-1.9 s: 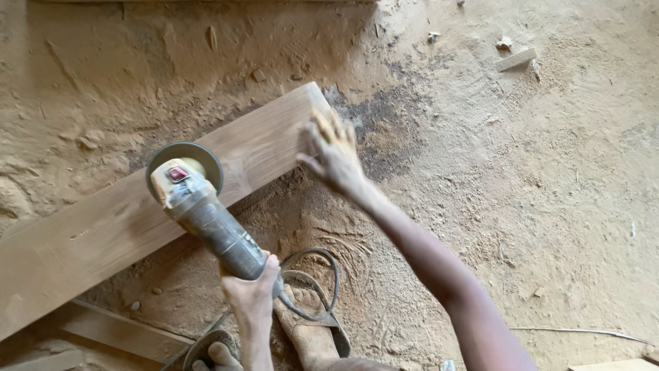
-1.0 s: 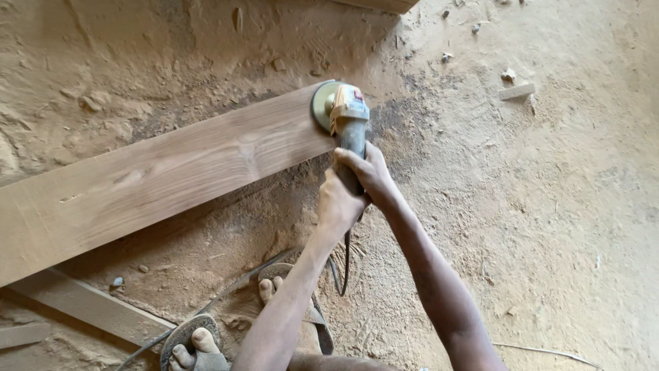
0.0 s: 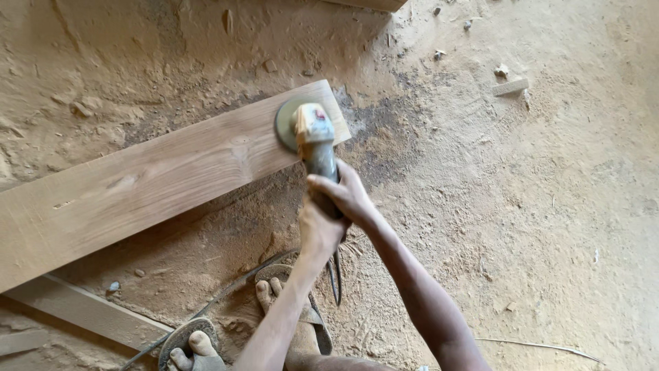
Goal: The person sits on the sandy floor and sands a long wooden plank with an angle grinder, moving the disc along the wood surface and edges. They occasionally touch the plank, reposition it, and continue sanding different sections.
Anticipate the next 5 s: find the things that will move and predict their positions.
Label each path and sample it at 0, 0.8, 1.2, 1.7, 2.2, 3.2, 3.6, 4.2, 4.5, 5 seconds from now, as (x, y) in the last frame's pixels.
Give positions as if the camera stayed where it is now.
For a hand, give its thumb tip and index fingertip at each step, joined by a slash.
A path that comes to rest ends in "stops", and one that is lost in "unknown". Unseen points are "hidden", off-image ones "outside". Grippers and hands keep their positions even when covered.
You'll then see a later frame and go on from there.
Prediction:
corded angle grinder: (317, 150) (244, 172) (95, 234) (267, 149) (174, 180) (241, 219) (323, 185) (424, 175) (421, 186) (440, 199)
long sanded wooden plank with curved end: (134, 189) (134, 189) (134, 189) (134, 189) (134, 189) (134, 189) (134, 189) (140, 195) (158, 182) (143, 189)
left hand: (347, 206)/(319, 192) (285, 223)/(264, 212) (148, 242)/(152, 229) (315, 193)/(290, 185) (221, 210)/(220, 200) (280, 246)/(275, 233) (367, 225)/(340, 215) (249, 174)/(239, 181) (239, 149)/(233, 161) (209, 157)/(209, 171)
right hand: (314, 179)/(319, 172) (235, 200)/(246, 184) (77, 275)/(92, 228) (259, 173)/(266, 163) (158, 211)/(172, 192) (241, 250)/(242, 225) (317, 210)/(321, 198) (416, 181)/(412, 174) (413, 191)/(409, 181) (433, 204)/(424, 200)

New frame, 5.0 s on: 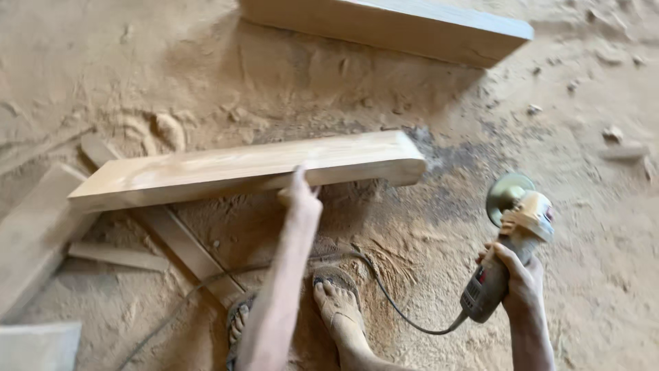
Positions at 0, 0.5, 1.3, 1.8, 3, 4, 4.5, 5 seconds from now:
corded angle grinder: (511, 245) (496, 247) (520, 283) (475, 260) (372, 228) (444, 244) (473, 247) (444, 215)
long sanded wooden plank with curved end: (257, 171) (209, 213) (322, 181) (322, 162) (301, 160) stops
left hand: (304, 165)/(300, 177) (200, 209)/(191, 212) (284, 156)/(283, 140) (260, 180)/(280, 116) (403, 292)/(379, 267) (465, 309)/(435, 278) (484, 319)/(452, 287) (454, 281)/(436, 258)
right hand: (501, 248)/(493, 244) (482, 252)/(478, 245) (503, 288)/(502, 277) (456, 271)/(459, 259) (363, 247)/(371, 232) (429, 256)/(434, 250) (458, 255)/(461, 257) (430, 225)/(435, 226)

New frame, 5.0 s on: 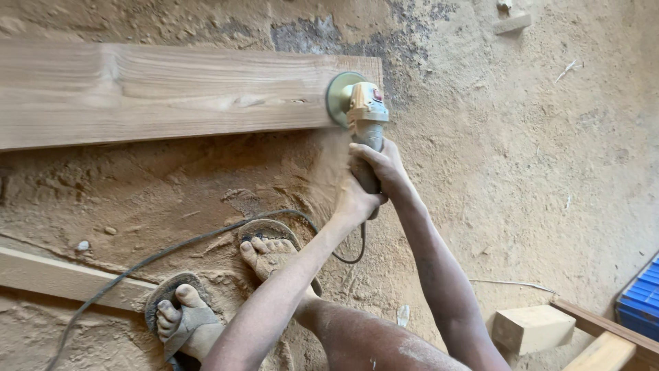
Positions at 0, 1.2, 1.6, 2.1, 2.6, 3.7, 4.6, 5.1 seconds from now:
corded angle grinder: (367, 130) (357, 102) (392, 103) (363, 130) (296, 146) (395, 151) (311, 172) (356, 116)
left hand: (386, 197)/(364, 176) (389, 164)/(367, 153) (415, 167)/(383, 143) (389, 193)/(361, 175) (344, 199)/(314, 187) (410, 217)/(377, 189) (352, 227)/(317, 198) (386, 175)/(359, 156)
right hand: (355, 145)/(358, 144) (347, 110)/(350, 114) (382, 108)/(381, 116) (354, 139)/(355, 145) (285, 160)/(290, 160) (386, 156)/(382, 164) (301, 186)/(306, 173) (348, 124)/(350, 129)

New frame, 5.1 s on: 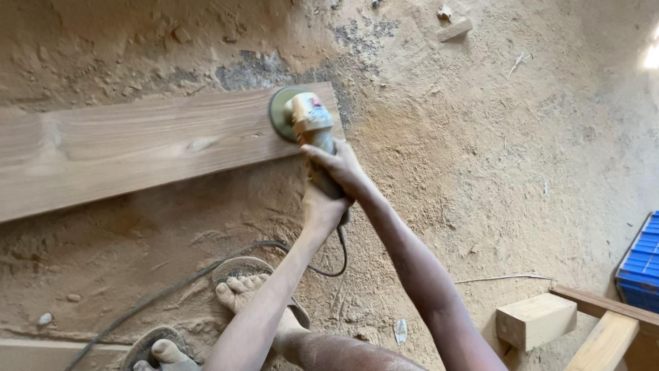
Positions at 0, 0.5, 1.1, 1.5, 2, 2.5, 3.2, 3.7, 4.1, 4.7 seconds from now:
corded angle grinder: (316, 140) (360, 120) (313, 184) (238, 178) (335, 141) (175, 195) (328, 173) (87, 230) (103, 191) (356, 177)
left hand: (355, 193)/(327, 177) (384, 181)/(358, 165) (348, 242)/(316, 222) (297, 223)/(275, 214) (357, 202)/(329, 185) (251, 230)/(217, 214) (358, 229)/(328, 212) (187, 238)/(169, 234) (200, 222)/(186, 217) (166, 204)/(149, 209)
right hand: (308, 150)/(313, 153) (352, 122)/(351, 130) (303, 195)/(309, 192) (227, 196)/(237, 187) (323, 143)/(323, 148) (158, 216)/(173, 205) (319, 181)/(321, 182) (71, 266)/(91, 231) (82, 224)/(104, 195) (349, 181)/(347, 181)

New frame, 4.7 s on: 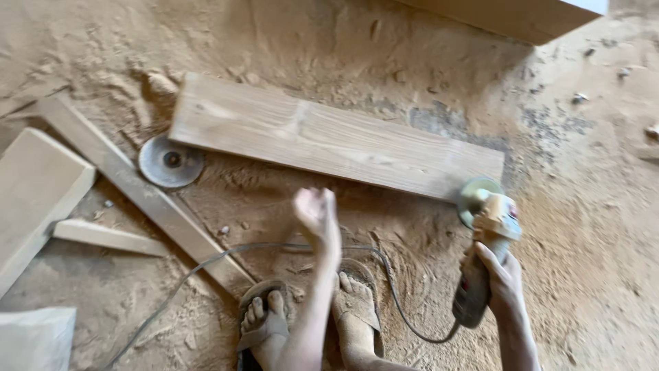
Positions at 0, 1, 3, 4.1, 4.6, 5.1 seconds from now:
corded angle grinder: (488, 247) (503, 245) hidden hidden (448, 219) outside
long sanded wooden plank with curved end: (335, 141) (363, 120) (398, 164) outside hidden hidden
left hand: (330, 191)/(313, 189) (256, 137)/(235, 128) (250, 104)/(263, 92) outside outside unknown
right hand: (480, 247)/(475, 246) (494, 254)/(489, 236) unknown

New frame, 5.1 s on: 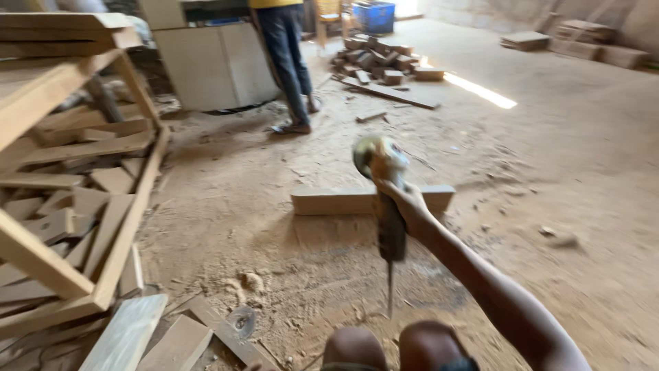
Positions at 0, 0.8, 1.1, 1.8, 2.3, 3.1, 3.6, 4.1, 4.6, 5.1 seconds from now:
corded angle grinder: (388, 191) (417, 232) (439, 233) (570, 273) (576, 282) (432, 289) (339, 313) (308, 342) (332, 326) (312, 335)
long greyish wooden plank with saw marks: (371, 201) (371, 201) (371, 201) (348, 203) (364, 240) (371, 277) (362, 269) stops
right hand: (381, 183)/(380, 189) (407, 239)/(409, 239) (429, 246)/(429, 250) (554, 291)/(571, 290) (560, 305)/(569, 296) (426, 311)/(430, 311) (335, 330)/(338, 326) (303, 342)/(305, 337) (320, 330)/(327, 321) (303, 340)/(315, 327)

